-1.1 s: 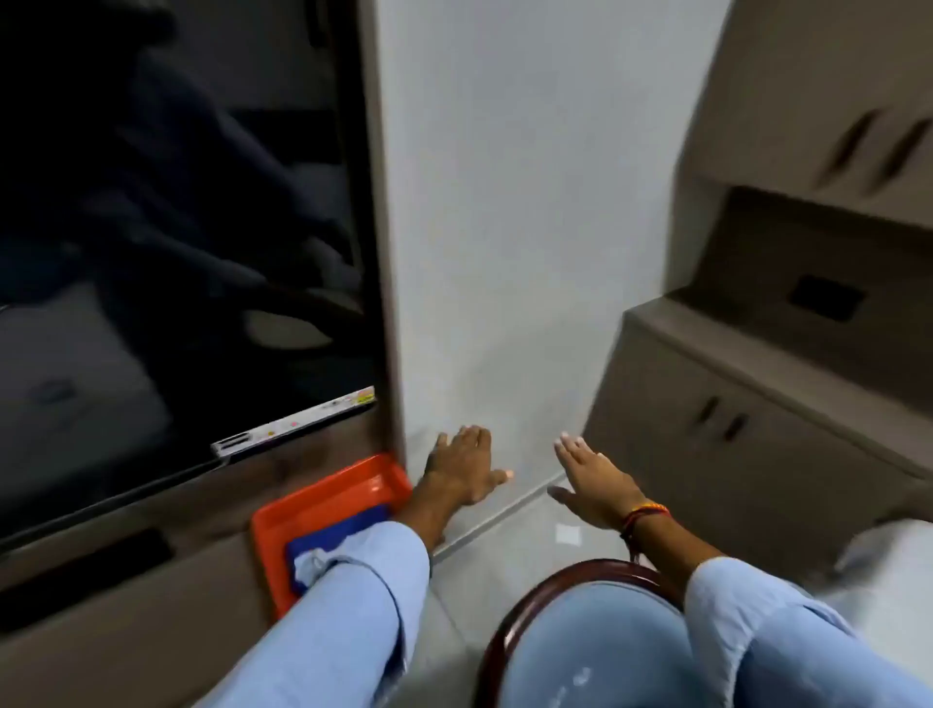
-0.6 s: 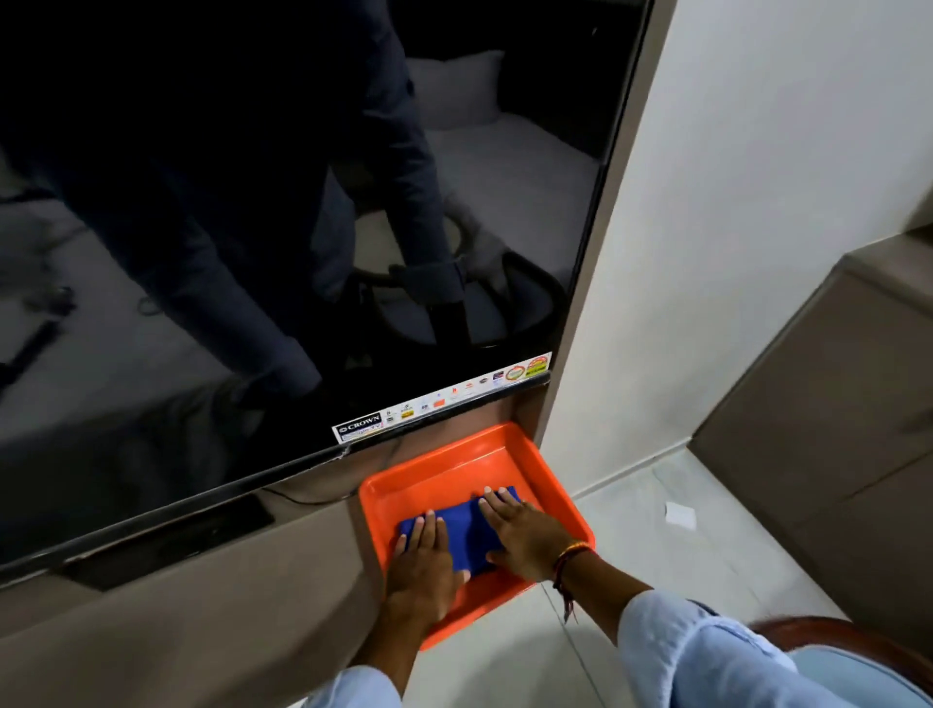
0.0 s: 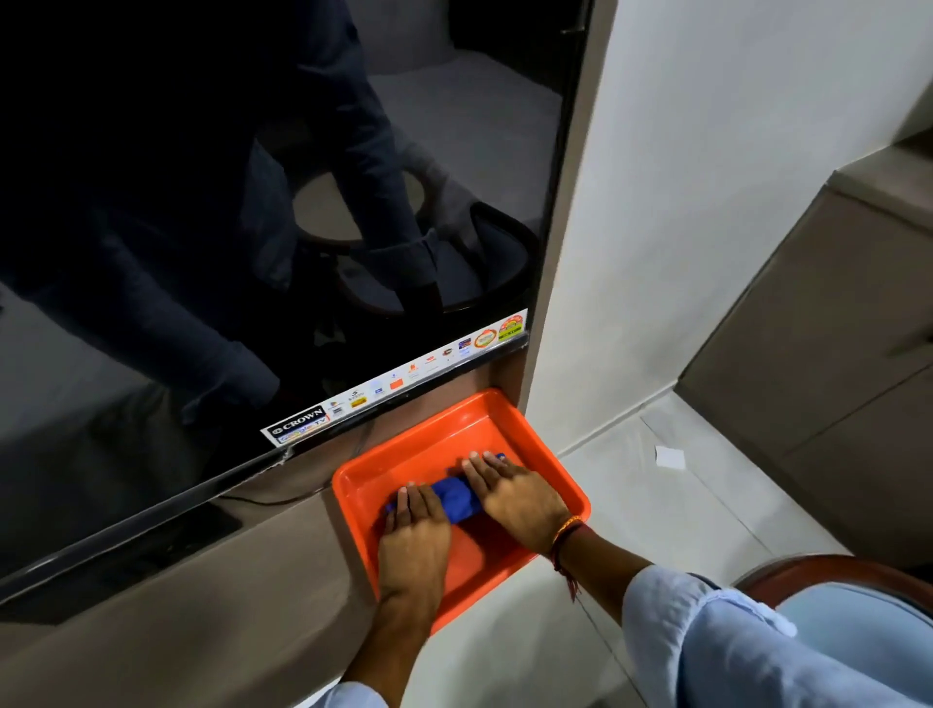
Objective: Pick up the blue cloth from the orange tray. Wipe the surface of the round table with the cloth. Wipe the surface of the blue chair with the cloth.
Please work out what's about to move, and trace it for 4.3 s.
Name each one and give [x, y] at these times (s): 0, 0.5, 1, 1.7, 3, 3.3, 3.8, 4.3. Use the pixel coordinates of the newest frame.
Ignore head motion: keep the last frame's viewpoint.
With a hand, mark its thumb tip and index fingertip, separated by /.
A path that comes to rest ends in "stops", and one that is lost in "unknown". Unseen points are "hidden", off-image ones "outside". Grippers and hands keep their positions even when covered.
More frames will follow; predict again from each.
blue folded cloth: [453, 499] [461, 490] [592, 505] hidden outside outside outside outside
left hand: [424, 545]/[418, 546] [440, 523]/[440, 502] [547, 543]/[546, 526] outside outside outside outside outside
right hand: [489, 510]/[472, 485] [511, 490]/[487, 464] [632, 530]/[618, 489] outside outside outside outside outside

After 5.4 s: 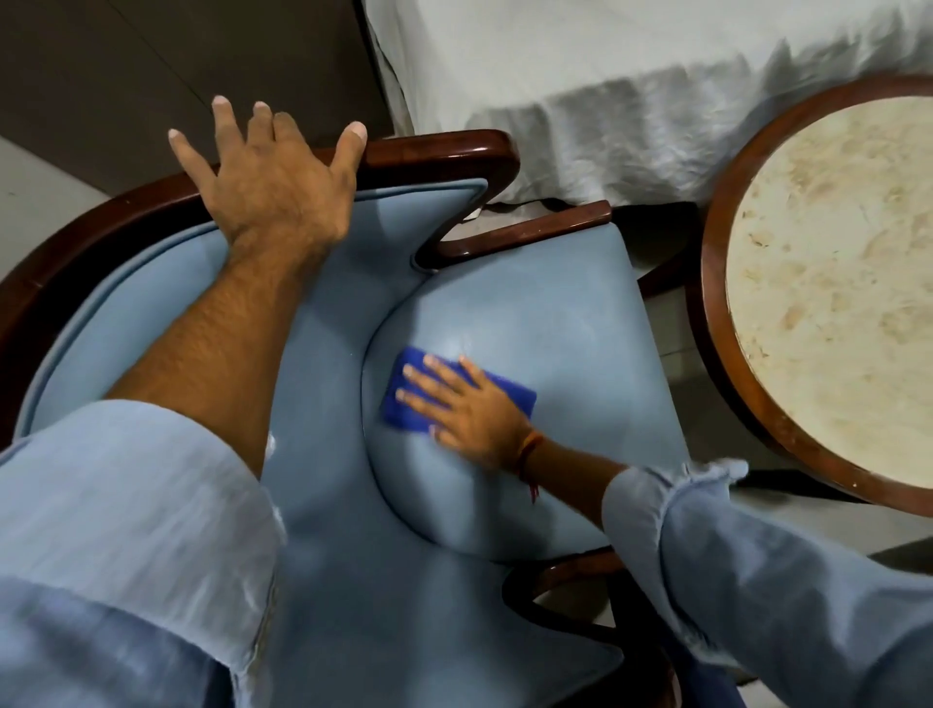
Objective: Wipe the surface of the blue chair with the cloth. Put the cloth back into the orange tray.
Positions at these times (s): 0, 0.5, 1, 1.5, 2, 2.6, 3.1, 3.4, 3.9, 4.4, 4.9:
blue folded cloth: [456, 400] [591, 437] [524, 369] [421, 562] [279, 393] [276, 599] [289, 403] [312, 476] [287, 609] [171, 508] outside
left hand: [357, 133]/[267, 122] [218, 249]/[163, 193] [378, 354]/[334, 279] [263, 353]/[198, 259] [92, 396]/outside [104, 408]/[13, 313] [112, 378]/[31, 282] [151, 487]/[120, 410] [182, 628]/[199, 615] [25, 574]/[33, 567] outside
right hand: [436, 429]/[408, 391] [566, 458]/[561, 407] [521, 353]/[521, 333] [420, 603]/[387, 536] [249, 358]/[307, 333] [244, 651]/[230, 570] [263, 378]/[313, 353] [334, 431]/[297, 434] [382, 568]/[323, 575] [248, 455]/[265, 451] outside

